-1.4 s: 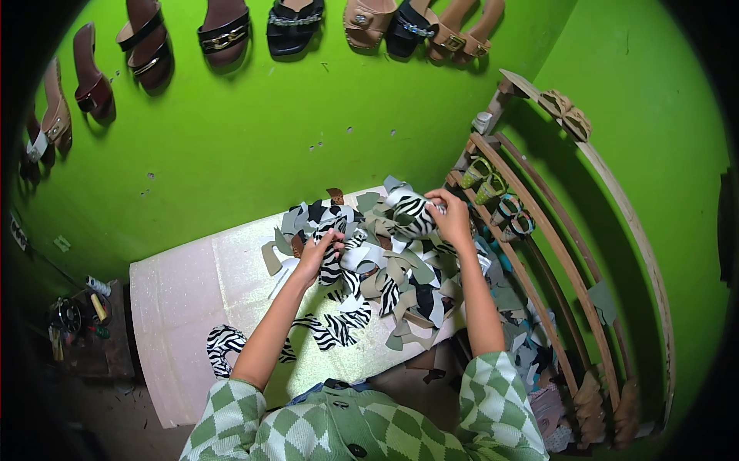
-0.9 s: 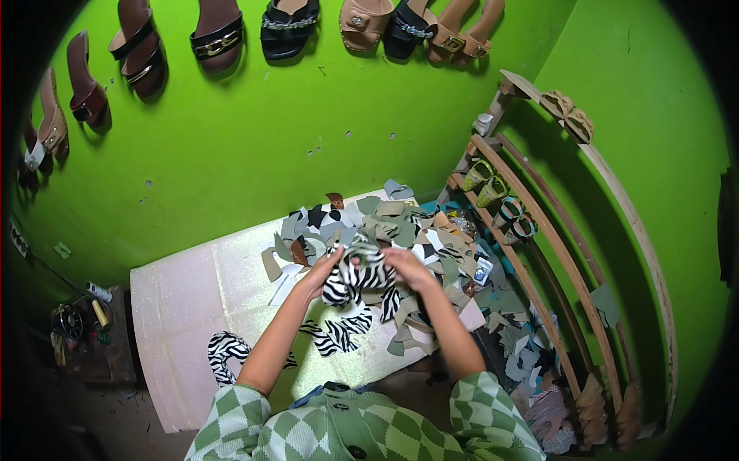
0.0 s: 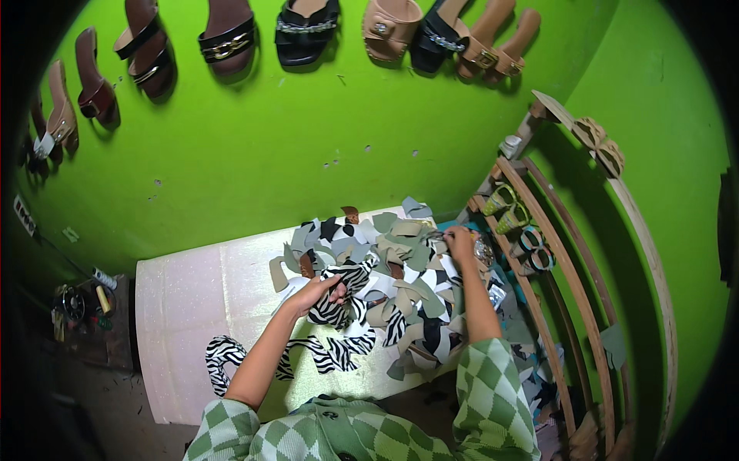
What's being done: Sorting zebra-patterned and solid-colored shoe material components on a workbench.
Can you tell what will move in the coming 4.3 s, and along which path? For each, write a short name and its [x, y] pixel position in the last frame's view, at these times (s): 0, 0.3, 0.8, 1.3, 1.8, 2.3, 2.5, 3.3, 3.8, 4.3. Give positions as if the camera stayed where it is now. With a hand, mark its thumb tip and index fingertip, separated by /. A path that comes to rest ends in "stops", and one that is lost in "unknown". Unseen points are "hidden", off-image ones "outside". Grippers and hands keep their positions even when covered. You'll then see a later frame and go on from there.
bunch of zebra-print pieces: [337, 297] [320, 299] [326, 338] [305, 309] [268, 306] [264, 315] [264, 319] [277, 318] [271, 323] [271, 323]
zebra-print fabric piece: [438, 241] [439, 218] [344, 346] hidden hidden hidden hidden hidden hidden hidden
zebra-print fabric piece: [395, 327] [395, 327] [395, 327] [397, 313] [430, 249] [450, 240] [433, 241] [345, 330] [341, 337] [347, 343]
U-shaped zebra-print cutout: [307, 349] [307, 349] [307, 349] [307, 349] [307, 349] [307, 349] [307, 349] [302, 363] [303, 369] [302, 374]
left hand: [338, 277]/[337, 293] [319, 267]/[324, 282] [335, 299]/[343, 312] [312, 298]/[317, 302] [265, 294]/[265, 306] [261, 304]/[260, 305] [265, 305]/[261, 301] [264, 318]/[247, 309] [293, 369]/[278, 354] [297, 381]/[284, 365]
right hand: [445, 236]/[446, 230] [457, 207]/[457, 203] [346, 337]/[333, 334] [402, 312]/[416, 295] [432, 242]/[439, 243] [447, 233]/[458, 230] [436, 239]/[444, 233] [313, 357]/[313, 343] [346, 355]/[351, 339] [362, 351]/[365, 347]

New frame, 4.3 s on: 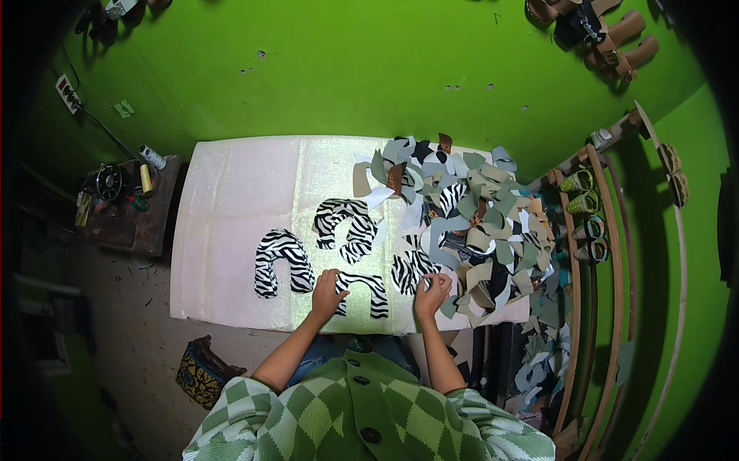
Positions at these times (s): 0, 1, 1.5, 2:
left hand: [348, 294]/[341, 274] [347, 277]/[345, 276] stops
right hand: [422, 280]/[427, 277] [367, 283]/[371, 280] [377, 271]/[380, 267] [377, 275]/[383, 274]

